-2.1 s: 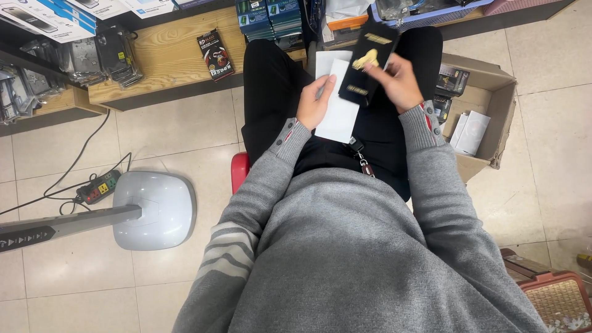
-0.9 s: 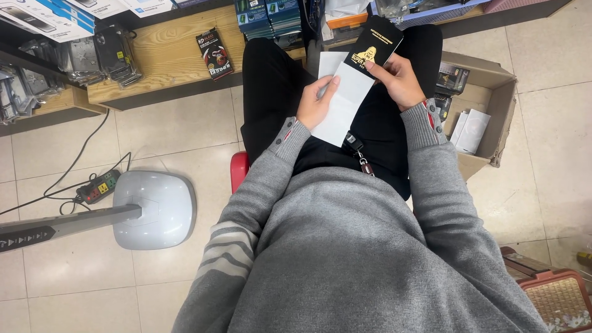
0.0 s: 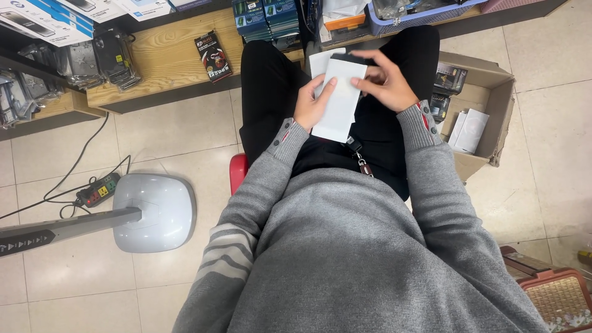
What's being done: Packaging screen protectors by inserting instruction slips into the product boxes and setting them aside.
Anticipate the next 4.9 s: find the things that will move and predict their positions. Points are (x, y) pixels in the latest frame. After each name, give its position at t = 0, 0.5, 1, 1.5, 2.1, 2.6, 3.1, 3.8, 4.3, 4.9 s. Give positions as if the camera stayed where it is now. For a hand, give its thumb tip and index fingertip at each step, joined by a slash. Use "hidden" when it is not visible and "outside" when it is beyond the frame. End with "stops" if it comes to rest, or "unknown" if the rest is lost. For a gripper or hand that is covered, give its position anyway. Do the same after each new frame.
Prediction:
white paper sleeve: (339, 100) (407, 47) (465, 131) stops
white paper sleeve: (319, 67) (332, 88) (336, 90) (335, 93) (337, 96) (348, 99) (350, 100) (334, 90) (337, 104) (327, 97)
black screen protector with gold print: hidden hidden hidden hidden hidden hidden (373, 59) (387, 42) (360, 63) (335, 50)
left hand: (334, 81)/(339, 75) (328, 77)/(339, 76) (332, 80)/(343, 79) (332, 84)/(343, 81) (336, 90)/(324, 61) (346, 98)/(344, 77) (347, 99)/(351, 93) (328, 84)/(332, 80) (338, 88)/(345, 84) (321, 73)/(328, 81)
right hand: (353, 83)/(353, 55) (434, 42)/(439, 28) (466, 146)/(463, 146) (453, 149)/(450, 155) (404, 39)/(399, 35) (366, 56)/(361, 69) (389, 42)/(385, 49) (414, 32)/(410, 54) (379, 46)/(393, 18) (339, 94)/(327, 79)

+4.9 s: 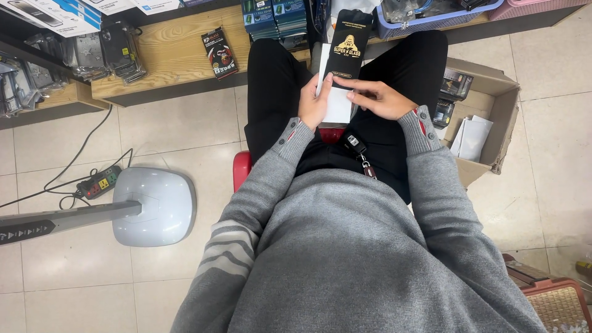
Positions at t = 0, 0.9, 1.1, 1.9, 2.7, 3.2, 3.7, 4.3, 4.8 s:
white paper sleeve: (336, 97) (345, 104) (342, 101) (344, 105) (344, 105) (335, 96) (345, 105) stops
black screen protector with gold print: (347, 50) (369, 62) (363, 57) (370, 64) (370, 65) (343, 47) (374, 65) (370, 63) (367, 58)
left hand: (331, 73)/(337, 81) (345, 86)/(351, 87) (340, 83)/(347, 80) (345, 86)/(352, 87) (348, 83)/(351, 91) (329, 72)/(333, 73) (346, 87)/(353, 84) (345, 86)/(351, 86) (342, 84)/(348, 77)
right hand: (349, 95)/(337, 79) (371, 64)/(371, 35) (354, 89)/(342, 66) (368, 66)/(368, 39) (387, 51)/(394, 19) (352, 93)/(338, 83) (394, 44)/(425, 13) (362, 71)/(368, 35) (368, 69)/(377, 32)

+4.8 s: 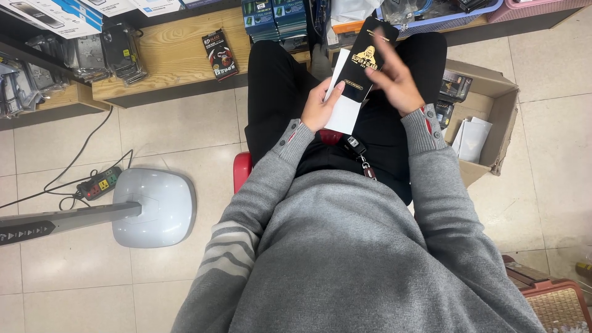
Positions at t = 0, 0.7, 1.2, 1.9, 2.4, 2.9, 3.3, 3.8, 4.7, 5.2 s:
white paper sleeve: (343, 104) (355, 86) (363, 90) (352, 95) (350, 93) (355, 97) (356, 98) (354, 100) (341, 97) (342, 96)
black screen protector with gold print: (366, 59) (408, 35) (416, 28) (419, 29) (411, 33) (414, 32) (411, 35) (403, 37) (400, 36) (397, 37)
left hand: (342, 85)/(348, 79) (345, 88)/(345, 95) (348, 91)/(351, 94) (344, 88)/(344, 92) (343, 87)/(344, 86) (345, 89)/(348, 89) (345, 88)/(348, 91) (343, 88)/(349, 82) (337, 81)/(340, 77) (336, 80)/(336, 77)
right hand: (367, 70)/(376, 33) (408, 43)/(412, 39) (413, 40)/(423, 24) (417, 40)/(431, 19) (408, 43)/(424, 21) (409, 46)/(420, 26) (407, 46)/(415, 28) (400, 50)/(409, 28) (397, 49)/(409, 28) (395, 50)/(402, 34)

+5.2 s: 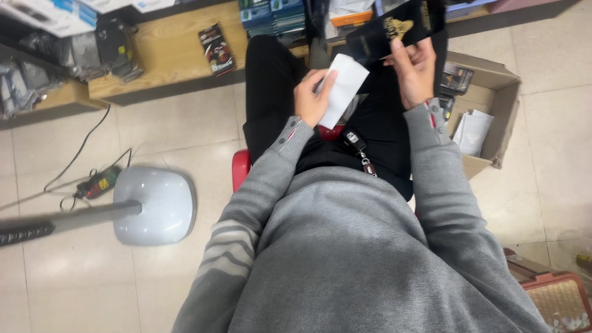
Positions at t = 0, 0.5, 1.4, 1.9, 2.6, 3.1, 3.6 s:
white paper sleeve: (340, 91) (343, 93) (358, 47) (355, 25) (357, 37) (357, 38) (376, 35)
black screen protector with gold print: (396, 30) (408, 27) outside outside (403, 12) hidden hidden
left hand: (334, 75)/(334, 71) (344, 68)/(341, 68) (355, 35)/(353, 35) (352, 15)/(351, 13) (361, 20)/(361, 25) (360, 16)/(363, 20) (368, 26)/(369, 32)
right hand: (393, 42)/(401, 26) (408, 41)/(412, 37) (445, 11)/outside (429, 3)/outside (399, 28)/(405, 3) (367, 44)/(375, 16) (379, 34)/(387, 25)

